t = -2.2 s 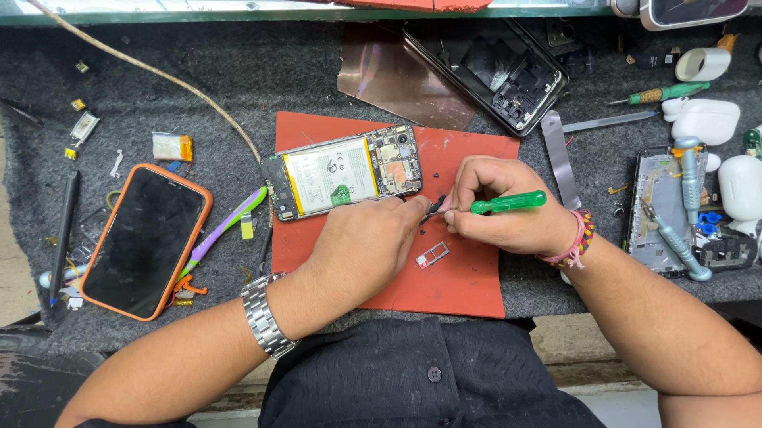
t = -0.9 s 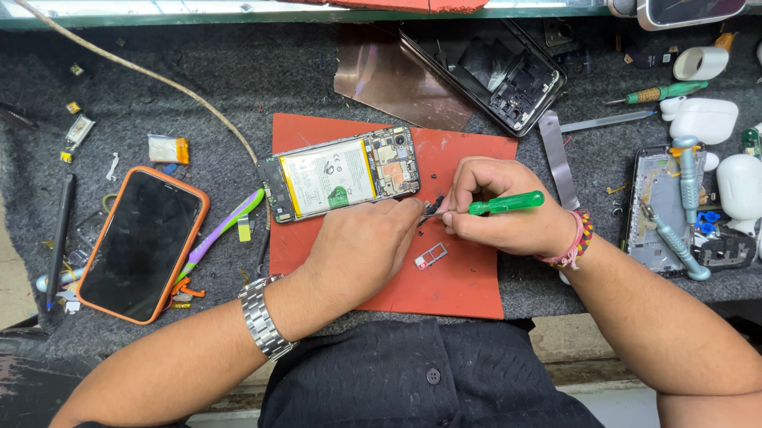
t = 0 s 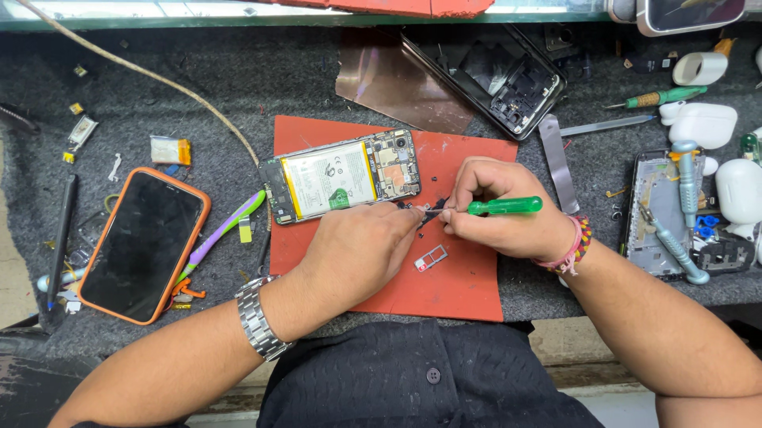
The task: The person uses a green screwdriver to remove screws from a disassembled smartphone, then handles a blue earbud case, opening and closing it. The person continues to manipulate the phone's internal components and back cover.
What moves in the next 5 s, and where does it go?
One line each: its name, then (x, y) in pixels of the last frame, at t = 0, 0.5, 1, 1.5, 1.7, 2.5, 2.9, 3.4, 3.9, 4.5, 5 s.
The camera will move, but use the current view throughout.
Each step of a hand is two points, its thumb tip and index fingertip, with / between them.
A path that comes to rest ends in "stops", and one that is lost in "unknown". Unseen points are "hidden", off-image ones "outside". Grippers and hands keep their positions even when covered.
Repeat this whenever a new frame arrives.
green-handled screwdriver: (488, 208) (486, 210) (481, 209) (481, 210) (477, 213) (483, 203) (491, 199) (490, 198) (501, 192) (547, 185) (504, 207)
small black plastic motherboard bracket: (433, 212) (432, 211) (431, 211) (429, 213) (429, 213) (431, 207) (435, 205) (432, 203) (436, 202) (439, 196) (444, 195)
left hand: (412, 233)/(416, 216) (412, 233)/(415, 219) (413, 229)/(415, 217) (417, 225)/(404, 218) (415, 225)/(404, 218) (417, 217)/(406, 211) (422, 214)/(409, 208) (420, 213)/(407, 202) (422, 219)/(413, 198) (435, 227)/(421, 213) (437, 227)/(434, 195)
right hand: (449, 218)/(468, 215) (448, 223)/(467, 218) (444, 223)/(461, 219) (444, 223)/(462, 219) (443, 224)/(460, 220) (445, 217)/(464, 210) (454, 211)/(473, 209) (449, 210)/(468, 208) (457, 202)/(477, 199) (497, 188)/(517, 184) (463, 213)/(487, 211)

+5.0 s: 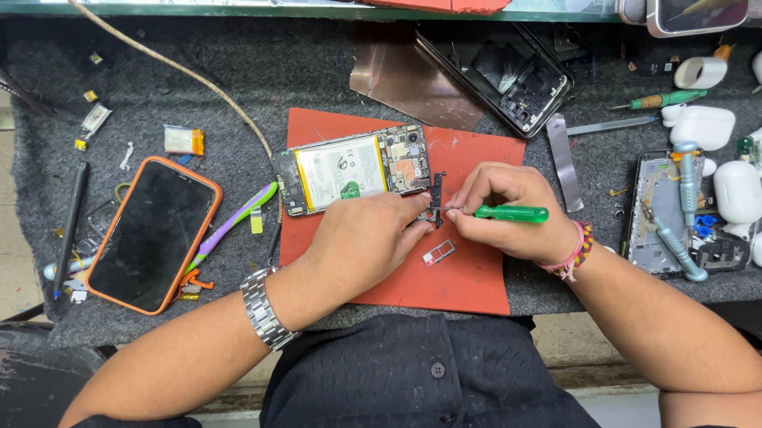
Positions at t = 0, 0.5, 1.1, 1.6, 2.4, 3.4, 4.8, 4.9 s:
green-handled screwdriver: (494, 213) (492, 208) (485, 207) (528, 192) (502, 180) (490, 215) (482, 222) (489, 216)
small black plastic motherboard bracket: (436, 200) (435, 199) (434, 199) (440, 205) (429, 169) (425, 211) (425, 214) (427, 208)
left hand: (428, 231)/(426, 200) (428, 227)/(426, 200) (427, 227)/(425, 201) (432, 234)/(426, 210) (400, 188)/(416, 149) (416, 226)/(423, 202) stops
right hand: (454, 217)/(477, 216) (455, 217)/(470, 214) (452, 221)/(468, 215) (482, 201)/(500, 192) (449, 171)/(437, 169) (445, 224)/(433, 203) (445, 213)/(436, 200) (451, 202)/(440, 186)

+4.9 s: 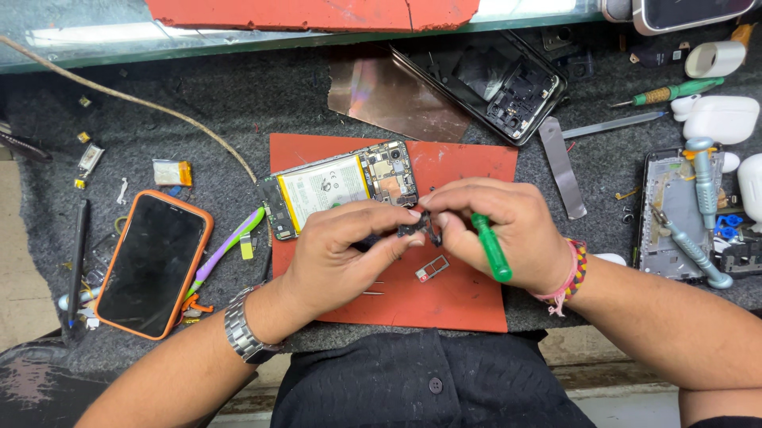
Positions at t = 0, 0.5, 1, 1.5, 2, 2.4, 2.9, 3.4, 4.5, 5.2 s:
green-handled screwdriver: (483, 231) (478, 235) (477, 238) (478, 236) (527, 215) (531, 198) (514, 214) (539, 172) (514, 195) (520, 195)
small black plastic motherboard bracket: (420, 226) (420, 224) (424, 227) (426, 226) (413, 204) (404, 190) (420, 212) (470, 203) (460, 169) (460, 169)
opened smartphone with exposed battery: (339, 188) (339, 188) (339, 188) (339, 188) (339, 188) (339, 188) (339, 188) (355, 185) (397, 207) (406, 251)
left hand: (410, 242)/(415, 217) (413, 239)/(418, 217) (420, 243)/(423, 224) (420, 248)/(422, 226) (395, 225)/(390, 207) (366, 185)/(378, 189) (395, 194)/(407, 209) (389, 190)/(373, 144) (419, 251)/(395, 153) (410, 240)/(427, 212)
right hand: (445, 218)/(433, 203) (443, 226)/(440, 211) (440, 231)/(445, 224) (447, 230)/(453, 221) (482, 193)/(482, 212) (496, 167)/(477, 147) (476, 214)/(461, 186) (510, 168)/(504, 156) (471, 202)/(452, 192) (479, 207)/(462, 211)

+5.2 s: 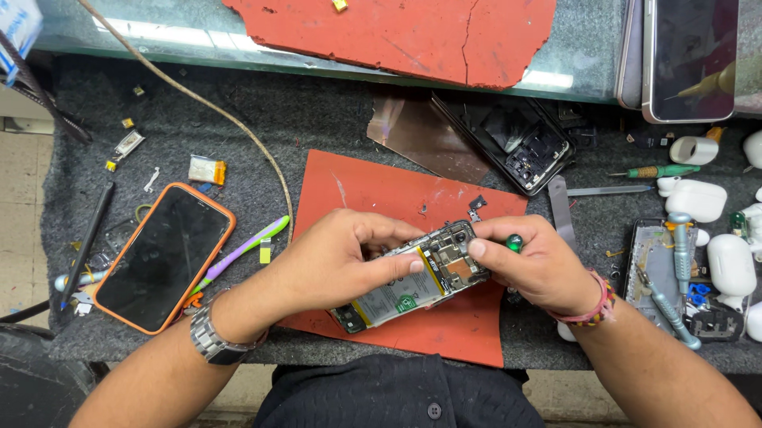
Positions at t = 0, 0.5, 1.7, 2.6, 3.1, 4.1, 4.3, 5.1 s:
green-handled screwdriver: (514, 243) (498, 260) (509, 254) (528, 244) (527, 224) (510, 223) (490, 234) (527, 230)
small black plastic motherboard bracket: (475, 210) (475, 210) (475, 210) (475, 210) (467, 231) (464, 231) (459, 233) (468, 227)
opened smartphone with exposed battery: (407, 281) (398, 298) (414, 289) (412, 288) (385, 241) (338, 203) (317, 186) (357, 251)
left hand: (416, 269)/(433, 247) (426, 279)/(436, 265) (417, 245)/(432, 244) (417, 247)/(436, 238) (365, 180)/(385, 182) (326, 149)/(327, 132) (308, 132)/(304, 113) (405, 221)/(411, 194)
right hand: (477, 248)/(459, 250) (458, 268)/(443, 261) (470, 262)/(452, 250) (480, 245)/(475, 233) (486, 217)/(490, 199) (479, 227)/(482, 201) (464, 237)/(464, 215) (496, 224)/(483, 214)

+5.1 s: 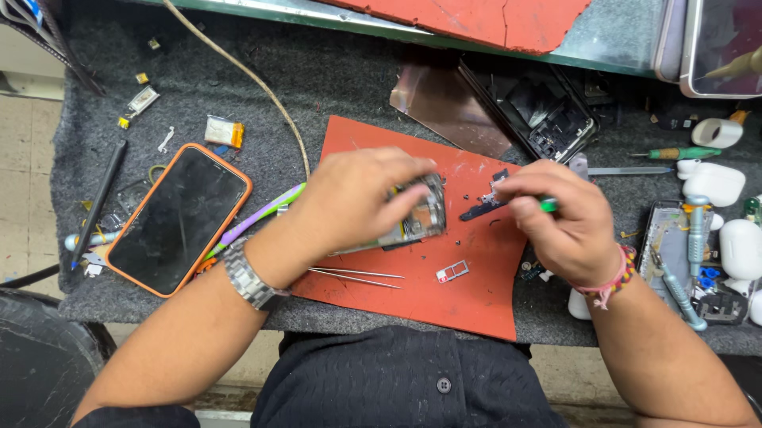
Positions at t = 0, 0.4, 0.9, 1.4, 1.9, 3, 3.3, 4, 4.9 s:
green-handled screwdriver: (548, 206) (547, 211) (534, 196) (652, 139) (586, 147) (580, 132) (581, 133) (571, 158) (568, 167)
black phone back cover: (533, 109) (533, 109) (533, 109) (533, 109) (528, 117) (535, 110) (538, 111) (545, 115) (546, 131)
left hand: (425, 193)/(431, 167) (415, 218)/(414, 202) (422, 259)/(422, 230) (414, 263)/(430, 226) (410, 256)/(434, 222) (422, 263)/(447, 229) stops
right hand: (516, 199)/(503, 189) (598, 198)/(547, 205) (526, 205)/(543, 183) (632, 140)/(636, 118) (551, 159)/(571, 114) (525, 157)/(571, 114) (524, 165)/(577, 104) (559, 173)/(550, 127) (547, 210)/(549, 153)

